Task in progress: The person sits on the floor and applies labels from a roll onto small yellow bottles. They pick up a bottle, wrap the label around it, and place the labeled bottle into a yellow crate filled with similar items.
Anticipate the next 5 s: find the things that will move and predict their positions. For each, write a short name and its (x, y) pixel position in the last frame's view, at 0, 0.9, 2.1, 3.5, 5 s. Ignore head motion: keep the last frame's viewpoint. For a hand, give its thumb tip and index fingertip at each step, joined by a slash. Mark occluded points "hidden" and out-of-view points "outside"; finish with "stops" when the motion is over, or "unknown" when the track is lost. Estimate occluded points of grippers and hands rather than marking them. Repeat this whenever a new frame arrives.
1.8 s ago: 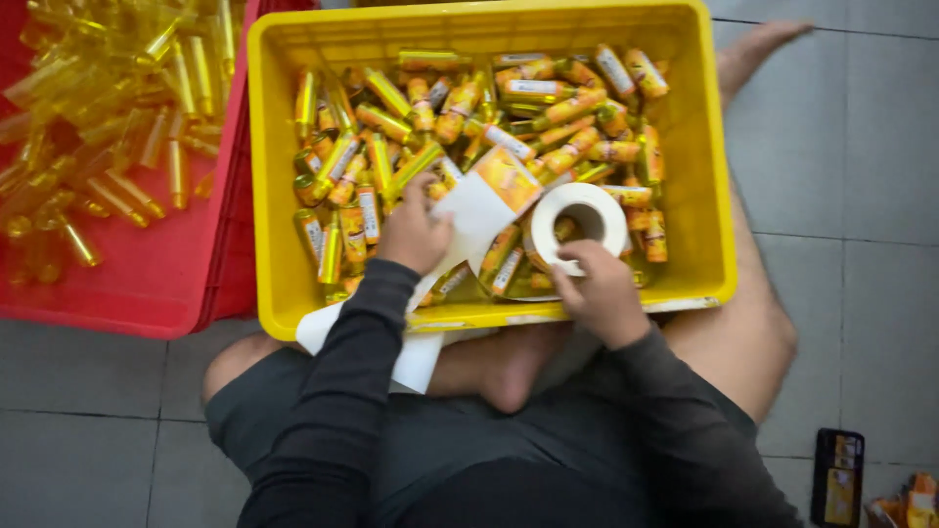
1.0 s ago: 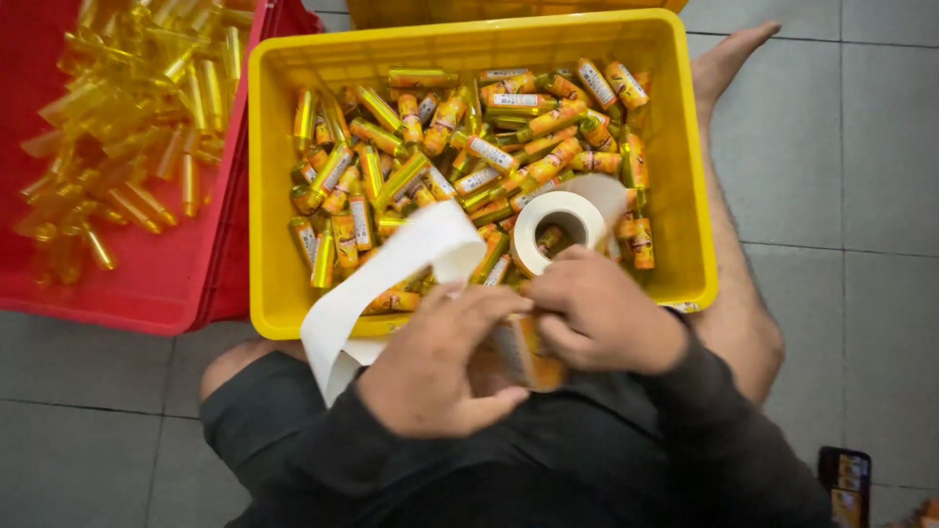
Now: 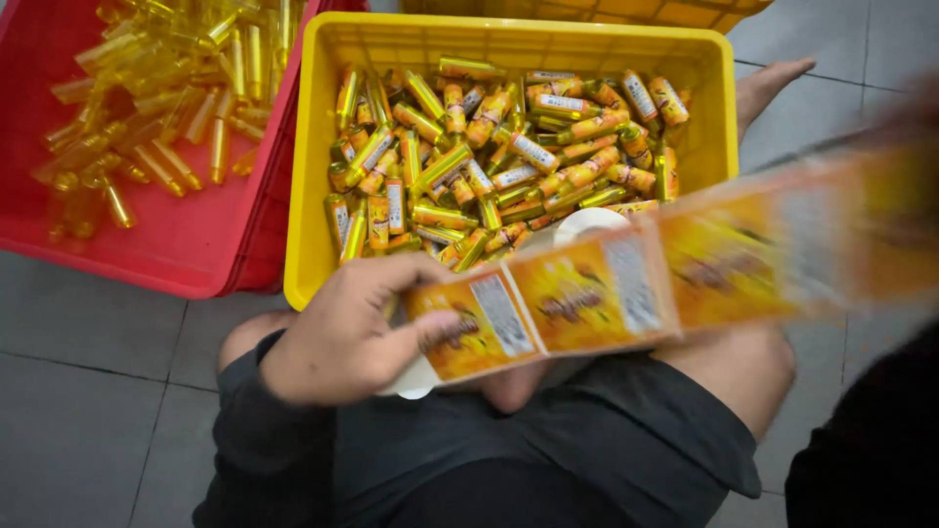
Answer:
roll of orange labels: (593, 235) (617, 259) stops
label strip with white backing: (528, 308) (462, 209) (452, 234) stops
small yellow bottle: hidden hidden hidden (176, 142) (488, 231)
orange Passion label: hidden (438, 200) (386, 166) (315, 126) (534, 250)
left hand: (447, 327)/(451, 303) (434, 211)/(426, 190) (336, 231)/(301, 161) (228, 147)/(200, 143) (472, 231)/(473, 204)
right hand: (851, 162)/(810, 141) (472, 228)/(479, 181) (384, 174)/(381, 151) (331, 127)/(324, 121) (543, 249)/(539, 241)

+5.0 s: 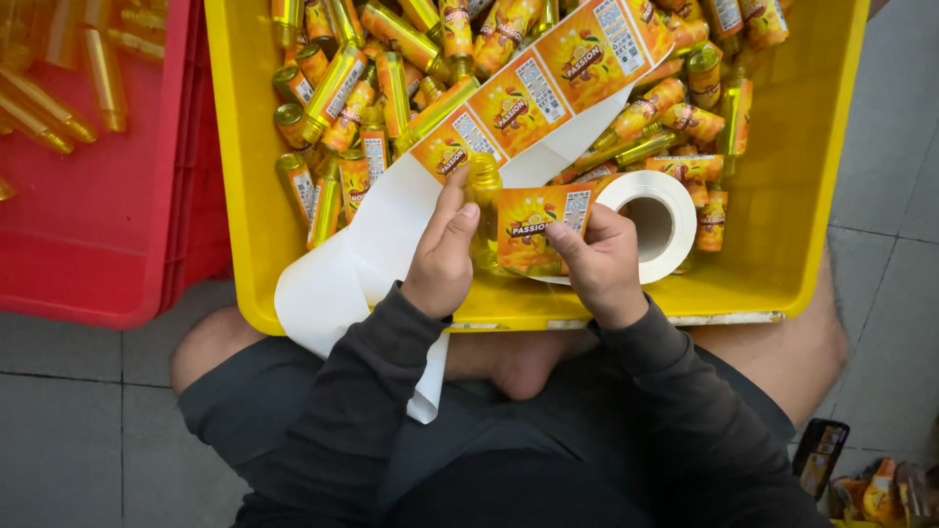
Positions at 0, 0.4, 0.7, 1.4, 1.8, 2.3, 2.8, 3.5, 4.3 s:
small yellow bottle: (486, 205) (485, 211) (489, 217) (488, 221) stops
orange Passion label: (543, 229) (532, 235) (527, 242) (524, 245) (522, 243) (518, 244) (517, 243) stops
left hand: (465, 209)/(464, 162) (461, 210)/(465, 163) (460, 222)/(463, 174) (481, 234)/(474, 178) (482, 235)/(474, 179) (484, 239)/(478, 180) (476, 238)/(483, 183) (516, 268)/(504, 191) (516, 287)/(483, 186)
right hand: (555, 230)/(549, 216) (537, 250)/(539, 227) (534, 254)/(533, 230) (533, 257)/(534, 234) (531, 258)/(531, 236) (527, 256)/(526, 235) (525, 256)/(525, 236) (525, 254)/(527, 238) (526, 245)/(528, 232)

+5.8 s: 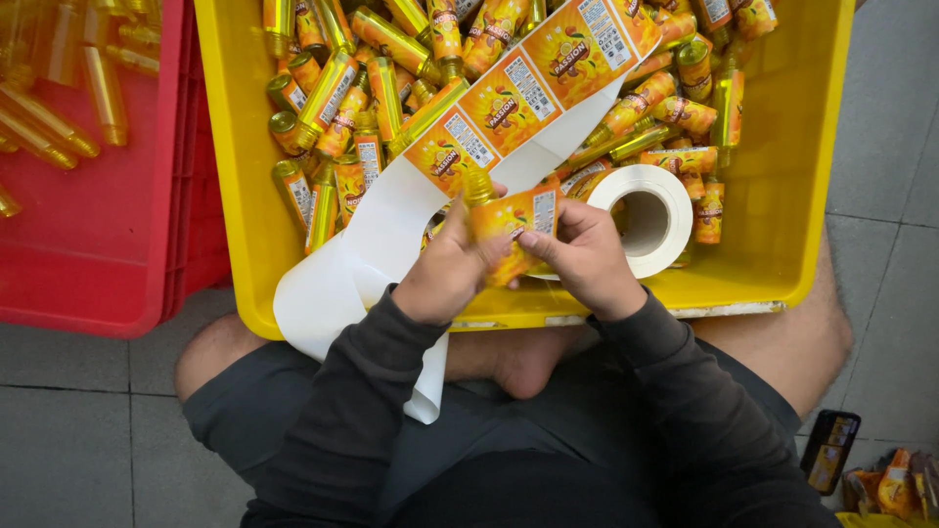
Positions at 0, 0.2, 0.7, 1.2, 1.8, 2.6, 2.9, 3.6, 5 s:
small yellow bottle: (487, 223) (483, 223) (485, 223) (481, 225) (464, 227) (471, 216) (483, 211) (471, 210) (462, 221)
orange Passion label: (514, 232) (509, 233) (510, 231) (505, 232) (494, 239) (497, 228) (505, 218) (494, 225) (492, 233)
left hand: (489, 236)/(498, 194) (490, 225)/(503, 194) (512, 253)/(505, 195) (500, 246)/(499, 203) (480, 234)/(485, 228) (476, 238)/(465, 181) (483, 268)/(461, 178) (480, 245)/(475, 183) (483, 222)/(487, 212)
right hand: (519, 241)/(525, 232) (516, 245)/(522, 237) (515, 242)/(522, 237) (516, 249)/(520, 239) (508, 269)/(508, 256) (512, 250)/(515, 241) (518, 236)/(521, 228) (508, 256)/(507, 243) (504, 259)/(505, 254)

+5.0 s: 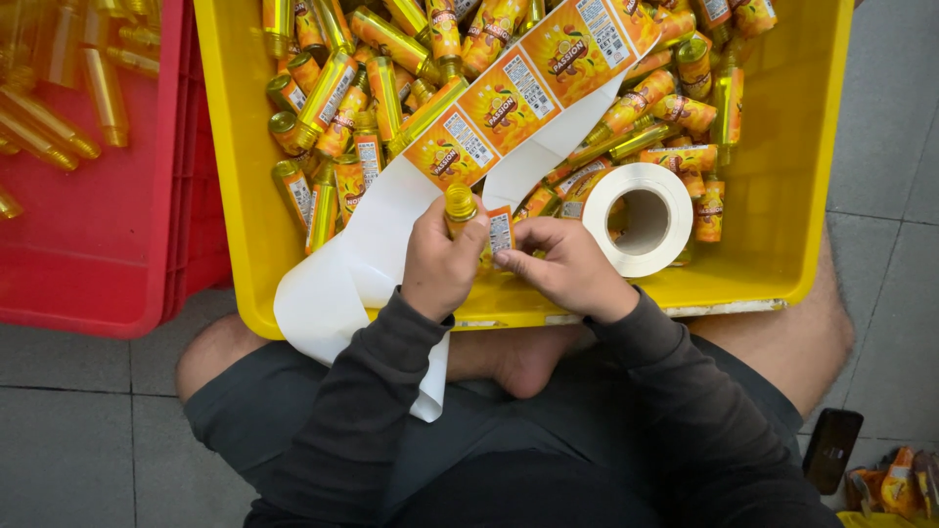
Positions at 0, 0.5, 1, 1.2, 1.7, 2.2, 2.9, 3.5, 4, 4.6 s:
small yellow bottle: (462, 221) (465, 224) (465, 225) (470, 213) (463, 218) (458, 229) (464, 214) (440, 219) (440, 218) (476, 218)
orange Passion label: (491, 233) (490, 235) (490, 235) (494, 219) (485, 227) (476, 242) (480, 225) (451, 231) (450, 229) (493, 236)
left hand: (483, 222)/(487, 212) (482, 234)/(489, 218) (479, 238)/(481, 202) (486, 221)/(478, 186) (485, 219)/(480, 203) (480, 239)/(481, 230) (475, 234)/(475, 190) (467, 222)/(467, 207) (466, 221)/(467, 208) (476, 208)/(494, 203)
right hand: (504, 259)/(506, 254) (502, 265)/(501, 259) (501, 265)/(502, 258) (504, 248)/(505, 243) (496, 256)/(505, 256) (483, 271)/(496, 268) (495, 252)/(499, 248) (483, 265)/(490, 263) (483, 258)/(490, 270) (493, 255)/(514, 278)

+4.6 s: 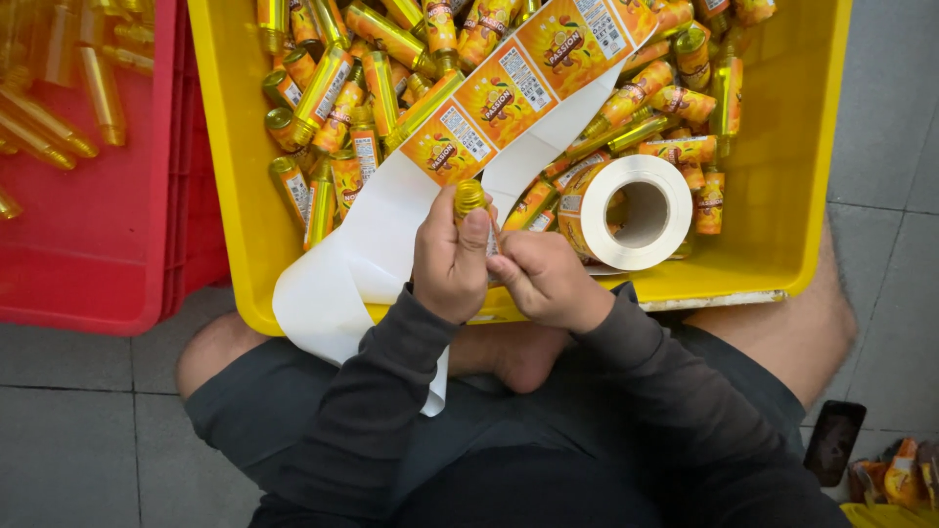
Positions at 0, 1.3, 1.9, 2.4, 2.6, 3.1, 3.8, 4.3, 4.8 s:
label strip with white backing: (423, 166) (423, 166) (423, 166) (423, 166) (423, 166) (423, 166) (423, 166) (428, 148) (488, 205)
small yellow bottle: (472, 220) (466, 214) (492, 221) (492, 217) (484, 214) (461, 183) (438, 154) outside outside
orange Passion label: (490, 238) (487, 235) (498, 234) (496, 229) (492, 225) (471, 195) (443, 154) outside outside
orange Passion label: (448, 145) (448, 145) (448, 145) (448, 145) (448, 145) (448, 145) (448, 145) (448, 145) (502, 219)
left hand: (472, 209)/(490, 205) (462, 195)/(474, 194) (485, 215)/(495, 177) (484, 218)/(494, 176) (491, 219)/(490, 169) (460, 198)/(452, 178) (385, 213)/(335, 204) (420, 178)/(367, 131) (490, 268)/(486, 215)
right hand: (490, 256)/(512, 279) (483, 244)/(500, 258) (519, 211)/(521, 243) (513, 214)/(519, 227) (510, 204)/(508, 211) (496, 211)/(498, 207) (488, 241)/(489, 207) (519, 207)/(514, 191) (493, 281)/(515, 251)

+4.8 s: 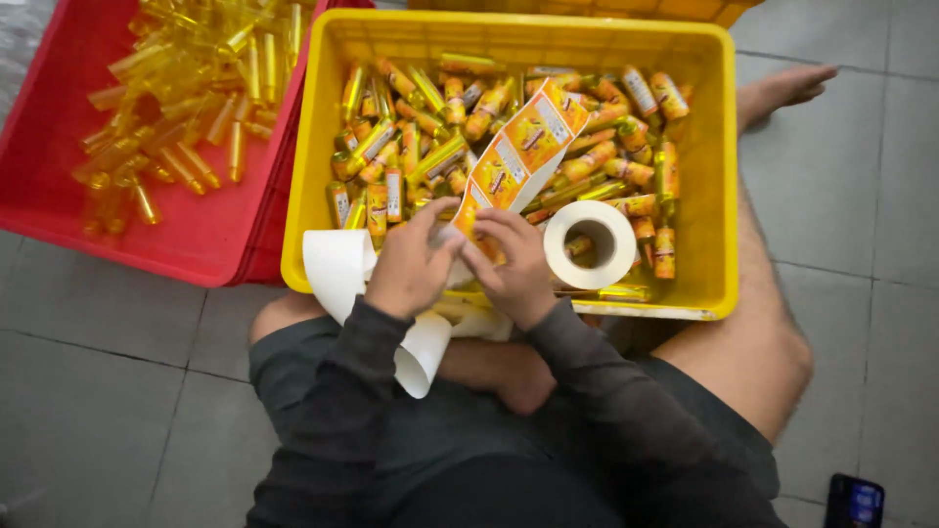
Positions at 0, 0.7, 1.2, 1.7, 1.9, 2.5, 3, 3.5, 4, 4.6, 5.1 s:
label strip with white backing: (467, 220) (420, 231) (452, 177) stops
small yellow bottle: (236, 151) (236, 151) (236, 151) (195, 125) (186, 117) (445, 216) (497, 224) stops
orange Passion label: (469, 217) (572, 179) (197, 193) (198, 102) (253, 117) (523, 233) (536, 235) (523, 239) stops
left hand: (454, 241)/(454, 206) (345, 241)/(338, 186) (146, 214)/(78, 163) (220, 154)/(192, 135) (193, 143)/(169, 121) (426, 206)/(433, 176) (492, 229)/(490, 194) (485, 217)/(487, 188) (497, 229)/(498, 190) (507, 239)/(505, 195) (513, 260)/(506, 206)
right hand: (456, 251)/(472, 227) (582, 181)/(585, 193) (176, 189)/(175, 169) (168, 81)/(174, 92) (216, 97)/(216, 105) (514, 224)/(513, 213) (534, 232)/(539, 224) (530, 235)/(535, 226) (526, 237)/(530, 229) (523, 233)/(527, 228) (539, 220)/(530, 228)

